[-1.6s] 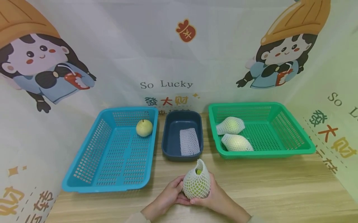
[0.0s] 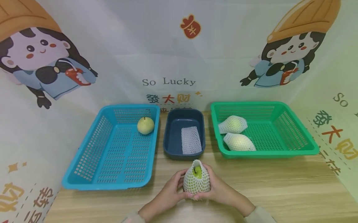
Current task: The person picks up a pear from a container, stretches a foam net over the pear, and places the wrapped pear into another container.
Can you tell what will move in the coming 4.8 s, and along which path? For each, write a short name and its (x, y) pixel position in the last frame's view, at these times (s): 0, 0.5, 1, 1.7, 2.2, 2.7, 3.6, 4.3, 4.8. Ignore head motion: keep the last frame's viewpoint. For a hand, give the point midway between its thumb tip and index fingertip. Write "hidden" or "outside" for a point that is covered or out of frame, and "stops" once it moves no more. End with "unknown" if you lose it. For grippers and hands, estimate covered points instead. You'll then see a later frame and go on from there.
left hand: (186, 176) (187, 178) (187, 176) (186, 183) (179, 180) (178, 183) (178, 183) (179, 181) (179, 180)
right hand: (192, 174) (194, 175) (197, 172) (202, 171) (201, 173) (201, 173) (204, 175) (200, 171) (190, 181)

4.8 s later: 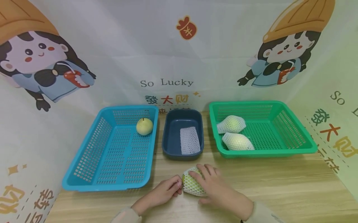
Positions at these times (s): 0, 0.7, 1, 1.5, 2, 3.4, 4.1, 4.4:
large pear in white foam net: (197, 181) (198, 179) (200, 181) (206, 173) (221, 153) (258, 115) (258, 127) (262, 127)
left hand: (178, 180) (178, 185) (176, 185) (157, 177) (139, 180) (137, 180) stops
right hand: (189, 181) (192, 174) (194, 176) (200, 169) (215, 150) (247, 112) (246, 123) (250, 123)

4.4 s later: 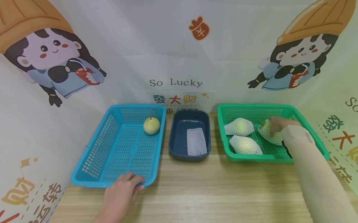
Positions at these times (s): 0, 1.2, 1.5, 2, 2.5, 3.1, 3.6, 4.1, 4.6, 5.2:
small yellow pear: (152, 126) (152, 126) (152, 126) (152, 126) (152, 126) (152, 126) (152, 126) (152, 126) (151, 130) (150, 133)
left hand: (143, 179) (143, 179) (143, 180) (143, 179) (148, 166) (148, 122) (147, 117) (152, 121) (153, 126) (154, 129)
right hand: (258, 126) (236, 135) (232, 146) (234, 153) stops

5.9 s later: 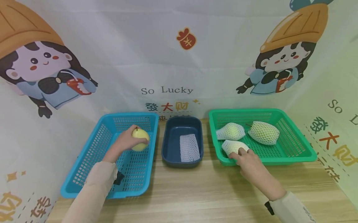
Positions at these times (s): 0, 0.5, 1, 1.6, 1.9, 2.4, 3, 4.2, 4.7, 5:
small yellow pear: (139, 140) (154, 149) (181, 174) (191, 189) stops
left hand: (144, 133) (159, 144) (184, 169) (190, 183) (190, 185) (190, 185) stops
right hand: (227, 156) (227, 157) (226, 156) (227, 156) (227, 156) (219, 152) (185, 142) (178, 156) stops

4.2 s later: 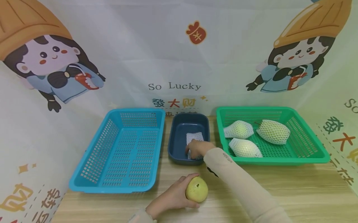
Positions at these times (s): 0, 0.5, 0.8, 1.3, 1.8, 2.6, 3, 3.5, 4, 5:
white foam net sleeve: (195, 144) (194, 144) (195, 141) (191, 135) (192, 134) (205, 160) (206, 161) (202, 166) (204, 175) (197, 180)
left hand: (193, 184) (193, 184) (194, 184) (193, 184) (193, 184) (194, 181) (191, 177) (186, 181) (187, 185) (191, 186)
right hand: (184, 153) (185, 154) (185, 152) (185, 145) (189, 148) (209, 171) (211, 175) (208, 178) (202, 179) (196, 183)

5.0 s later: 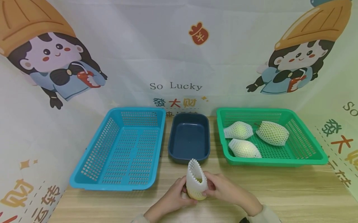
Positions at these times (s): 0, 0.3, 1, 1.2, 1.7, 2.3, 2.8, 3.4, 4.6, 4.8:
white foam net sleeve: (196, 179) (199, 178) (204, 181) (203, 181) (200, 182) (200, 183) (200, 183) (200, 186) (204, 187) (203, 188)
left hand: (191, 185) (190, 183) (189, 185) (189, 186) (187, 185) (183, 181) (183, 188) stops
right hand: (195, 182) (198, 185) (196, 184) (194, 180) (190, 181) (189, 183) (189, 185) (202, 179) stops

